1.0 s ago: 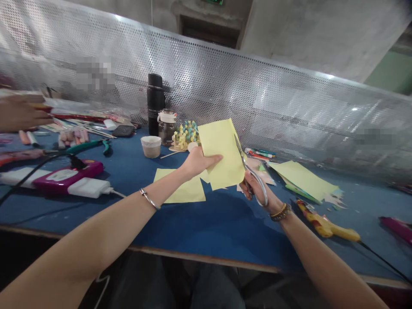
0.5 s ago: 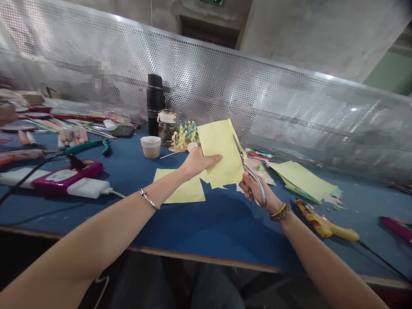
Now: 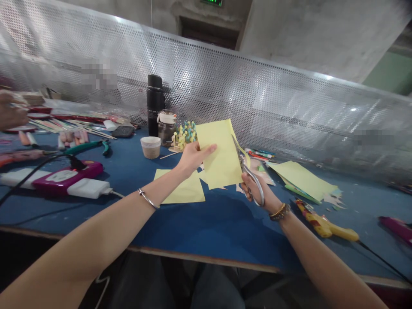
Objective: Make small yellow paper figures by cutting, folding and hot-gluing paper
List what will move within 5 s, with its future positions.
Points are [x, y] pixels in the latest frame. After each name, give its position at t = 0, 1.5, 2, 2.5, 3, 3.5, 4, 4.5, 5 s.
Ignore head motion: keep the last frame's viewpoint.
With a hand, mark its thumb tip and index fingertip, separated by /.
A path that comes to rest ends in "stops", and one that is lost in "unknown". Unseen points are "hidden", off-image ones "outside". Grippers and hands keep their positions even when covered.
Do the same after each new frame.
yellow paper sheet: [220, 154] [229, 166] [229, 165] [229, 165] [229, 167] [230, 168] [230, 169] [221, 158] [171, 168]
silver scissors: [246, 169] [250, 167] [250, 167] [249, 166] [249, 166] [250, 166] [249, 166] [249, 167] [264, 188]
left hand: [218, 148]/[216, 147] [226, 158]/[224, 156] [225, 158]/[225, 156] [226, 158]/[224, 156] [226, 159]/[225, 157] [226, 160]/[225, 159] [227, 161]/[225, 161] [217, 151]/[215, 152] [177, 154]/[173, 139]
right hand: [241, 173]/[243, 183] [248, 169]/[235, 163] unknown

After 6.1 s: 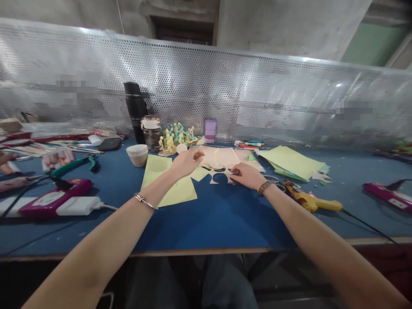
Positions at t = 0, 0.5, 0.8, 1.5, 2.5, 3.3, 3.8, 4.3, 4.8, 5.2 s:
narrow yellow paper strip: [218, 170] [215, 164] [209, 167] [215, 163] [207, 159] [209, 163] [223, 189] [210, 164] [213, 166] [204, 164]
left hand: [203, 159]/[205, 157] [208, 154]/[213, 162] [208, 157]/[208, 154] [202, 148]/[200, 153] [215, 161]/[214, 157] [219, 168]/[218, 163] [226, 190]/[230, 189] [217, 165]/[217, 162] [221, 167]/[220, 163] [222, 169]/[221, 164]
right hand: [233, 176]/[232, 175] [221, 172]/[221, 175] [223, 179]/[223, 181] [231, 178]/[233, 179] [227, 176]/[228, 177] [223, 173]/[222, 171] [225, 163]/[220, 156] [222, 173]/[219, 168] [224, 167]/[222, 164] [223, 165]/[223, 166]

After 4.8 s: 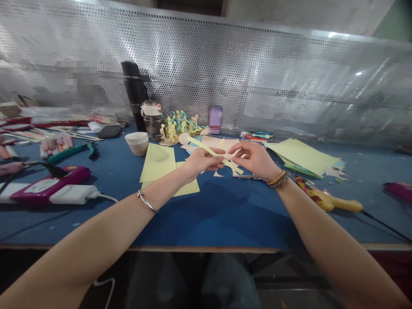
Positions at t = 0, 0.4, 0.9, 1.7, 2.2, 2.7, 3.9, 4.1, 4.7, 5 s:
narrow yellow paper strip: [218, 156] [207, 155] [227, 159] [228, 152] [227, 157] [226, 157] [216, 165] [217, 166] [227, 168] [230, 171]
left hand: [226, 158]/[225, 154] [228, 160]/[226, 155] [221, 150]/[212, 146] [228, 153]/[225, 152] [227, 155]/[226, 153] [223, 161]/[230, 150] [224, 149]/[225, 153] [225, 150]/[226, 154] [227, 153]/[229, 155] [225, 152]/[224, 154]
right hand: [230, 159]/[227, 155] [229, 156]/[229, 157] [230, 153]/[243, 148] [231, 151]/[232, 153] [228, 156]/[230, 164] [229, 150]/[232, 162] [230, 150]/[231, 153] stops

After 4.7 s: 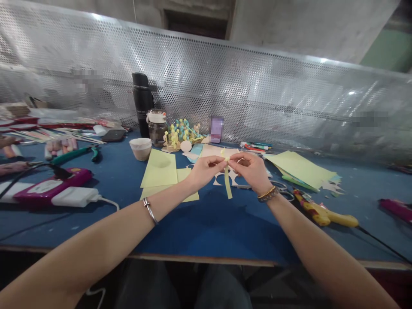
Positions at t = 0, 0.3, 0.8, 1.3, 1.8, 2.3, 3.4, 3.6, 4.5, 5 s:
narrow yellow paper strip: [227, 178] [230, 180] [222, 176] [222, 165] [227, 161] [222, 177] [226, 163] [226, 162] [213, 177] [216, 175]
left hand: [228, 163]/[229, 165] [227, 162]/[225, 163] [227, 162]/[226, 164] [225, 160]/[225, 163] [227, 160]/[226, 162] [227, 162]/[226, 166] [224, 160]/[221, 161] [225, 160]/[225, 164] [225, 160]/[226, 162] [228, 165]/[228, 158]

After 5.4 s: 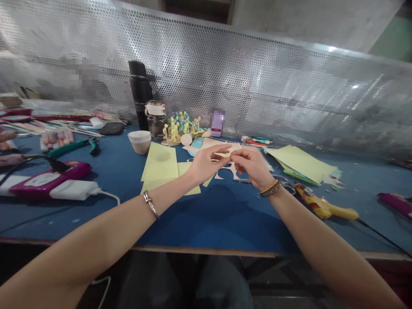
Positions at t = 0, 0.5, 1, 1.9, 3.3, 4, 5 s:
left hand: [231, 159]/[233, 147] [228, 156]/[230, 154] [229, 158]/[231, 156] [229, 158]/[229, 160] [228, 157]/[227, 159] [228, 155]/[226, 159] [225, 154]/[223, 158]

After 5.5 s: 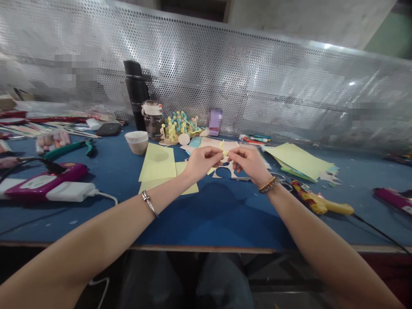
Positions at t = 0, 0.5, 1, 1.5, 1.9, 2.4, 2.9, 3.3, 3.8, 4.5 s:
narrow yellow paper strip: [220, 161] [222, 159] [224, 156] [225, 157] [224, 155] stops

